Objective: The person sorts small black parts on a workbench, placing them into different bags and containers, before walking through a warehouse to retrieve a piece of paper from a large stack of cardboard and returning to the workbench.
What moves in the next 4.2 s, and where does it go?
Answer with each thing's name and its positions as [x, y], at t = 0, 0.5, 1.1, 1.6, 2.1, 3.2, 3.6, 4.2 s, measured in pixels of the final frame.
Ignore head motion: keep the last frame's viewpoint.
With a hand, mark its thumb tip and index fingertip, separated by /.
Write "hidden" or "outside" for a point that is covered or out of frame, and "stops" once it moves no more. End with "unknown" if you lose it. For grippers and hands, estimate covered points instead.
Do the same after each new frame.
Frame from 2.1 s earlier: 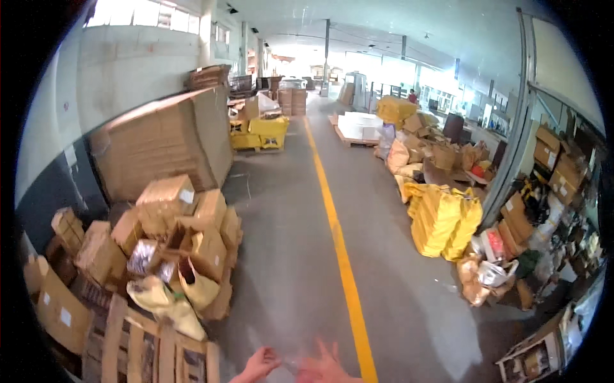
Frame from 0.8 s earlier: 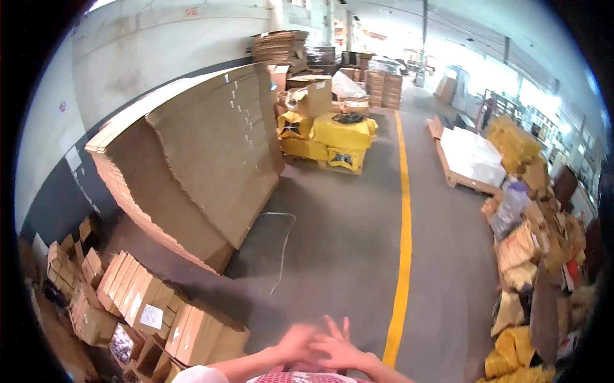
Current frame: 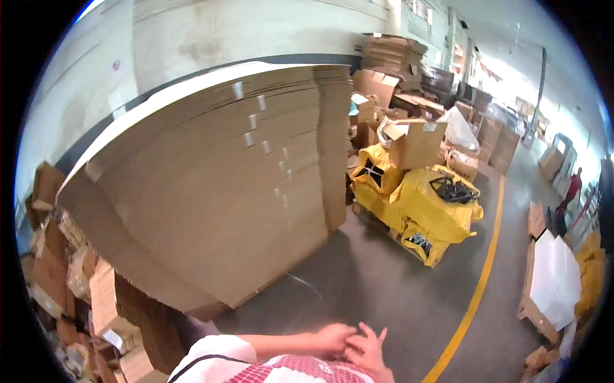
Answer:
left hand: [351, 349]/[354, 340] [296, 258]/[286, 261] [317, 197]/[313, 199] [352, 188]/[352, 191] [365, 192]/[365, 194] [366, 181]/[363, 183] stops
right hand: [346, 351]/[347, 343] [360, 179]/[355, 181] [351, 116]/[342, 121] [347, 113]/[339, 116] [350, 110]/[343, 112] [352, 109]/[347, 111] stops

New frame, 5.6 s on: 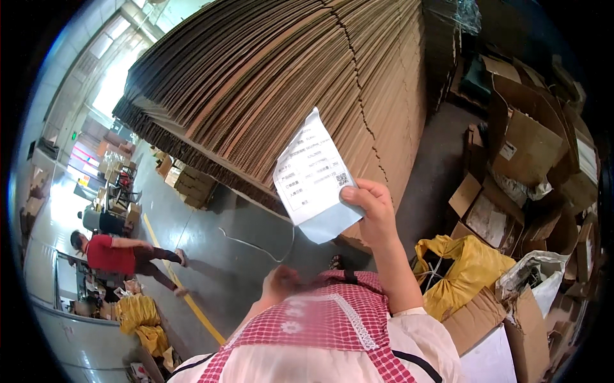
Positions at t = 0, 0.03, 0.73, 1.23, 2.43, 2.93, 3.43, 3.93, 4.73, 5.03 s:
white and blue printed paper slip: [315, 180] [314, 180] [311, 179] [311, 181] [312, 179] [316, 177] [319, 174] [316, 178] [318, 182] [306, 202]
left hand: [298, 279]/[291, 275] [298, 279]/[291, 275] [298, 282]/[289, 274] [297, 286]/[288, 277] [295, 285]/[289, 279] [297, 285]/[289, 278] [293, 284]/[291, 278] [289, 282]/[284, 275] [284, 282]/[279, 278] [269, 287]/[266, 283]
right hand: [349, 191]/[332, 188] [349, 191]/[332, 188] [347, 190]/[330, 187] [347, 191]/[329, 187] [344, 191]/[329, 189] [347, 190]/[330, 187] [350, 191]/[334, 187] [342, 194]/[330, 189] [357, 192]/[347, 185] [346, 258]/[312, 252]

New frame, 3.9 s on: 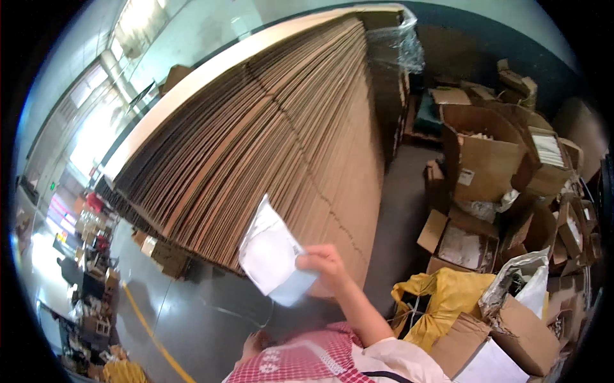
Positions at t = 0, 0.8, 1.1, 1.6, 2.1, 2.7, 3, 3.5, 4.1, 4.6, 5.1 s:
white and blue printed paper slip: [274, 255] [277, 258] [269, 276] [269, 276] hidden hidden hidden hidden hidden hidden hidden
left hand: [273, 344]/[267, 339] [268, 345]/[263, 341] [256, 351]/[252, 347] [214, 333]/[211, 326] [172, 321]/[171, 322] [138, 303]/[136, 301] [125, 278]/[124, 278] [115, 273]/[115, 273] [107, 254]/[106, 254] [104, 246]/[104, 248] [103, 246]/[103, 247]
right hand: [303, 262]/[292, 260] [317, 259]/[308, 253] [316, 317]/[286, 315] [198, 333]/[197, 330] [166, 318]/[166, 321] [142, 301]/[141, 305] [127, 282]/[129, 284] [115, 274]/[116, 277] [108, 255]/[108, 257] [102, 246]/[102, 248] [111, 235]/[112, 235]

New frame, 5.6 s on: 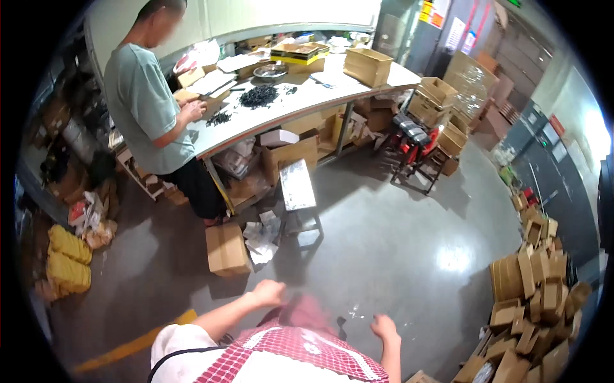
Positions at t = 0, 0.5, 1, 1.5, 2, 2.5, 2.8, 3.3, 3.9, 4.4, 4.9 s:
small clear plastic bag: hidden hidden [307, 135] [311, 114] [295, 110] [289, 105] [289, 105] [290, 101] [299, 96] [295, 99] [296, 91]
left hand: [280, 300]/[279, 293] [294, 218]/[291, 217] [312, 136]/[308, 135] [314, 113]/[311, 113] [299, 108]/[296, 109] [294, 102]/[291, 104] [293, 103]/[290, 104] [294, 99]/[291, 100] [303, 95]/[300, 94] [300, 97]/[297, 98] [293, 88]/[293, 88]
right hand: [373, 325]/[374, 318] [354, 202]/[347, 191] [329, 117]/[324, 111] [286, 100]/[284, 98] [286, 93]/[283, 93] [291, 90]/[291, 92] [296, 85]/[291, 91] [299, 94]/[297, 95] [302, 86]/[298, 86] [303, 100]/[304, 97] [307, 97]/[305, 97]

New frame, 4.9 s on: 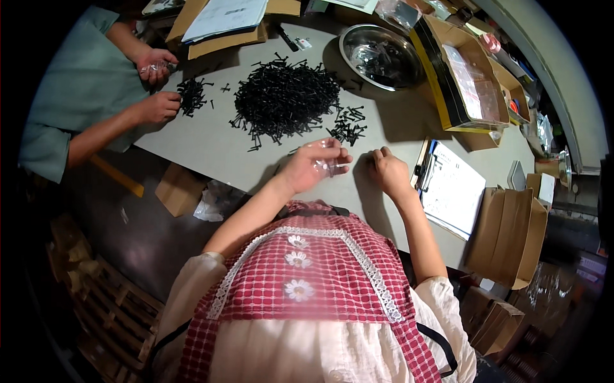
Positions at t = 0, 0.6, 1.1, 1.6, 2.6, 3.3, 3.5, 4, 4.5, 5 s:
left hand: [337, 152]/[338, 150] [346, 175]/[340, 168] [345, 177]/[340, 170] [349, 178]/[345, 172] [346, 171]/[340, 166] [349, 176]/[344, 172] [347, 175]/[342, 170] [349, 178]/[346, 169] [350, 177]/[345, 171] [341, 176]/[336, 171]
right hand: [376, 165]/[378, 161] [356, 151]/[357, 145] [372, 151]/[377, 147] [368, 143]/[370, 135] [378, 150]/[378, 151] [373, 139]/[375, 132] [375, 136]/[373, 132] [352, 155]/[352, 147] [370, 151]/[373, 147] [356, 158]/[358, 150]

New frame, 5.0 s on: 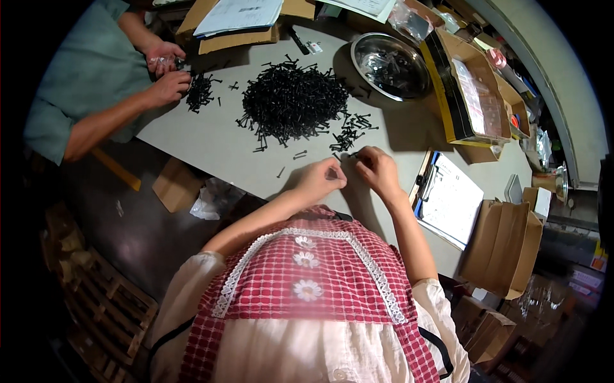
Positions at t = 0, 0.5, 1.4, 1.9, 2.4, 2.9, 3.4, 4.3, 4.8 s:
small clear plastic bag: [332, 173] [326, 170] [327, 172] [328, 172] [346, 182] [341, 178] stops
small black screw: hidden hidden hidden [383, 162] [356, 179] hidden hidden hidden hidden
small bunch of black screws: hidden hidden hidden hidden hidden hidden hidden [370, 124] [386, 150]
right hand: [360, 164]/[362, 157] [365, 170]/[365, 163] [366, 174]/[367, 169] [385, 177]/[381, 167] [366, 180]/[361, 176] [381, 150]/[382, 143] [376, 145]/[377, 141] [376, 132]/[374, 123] [392, 153]/[393, 154]

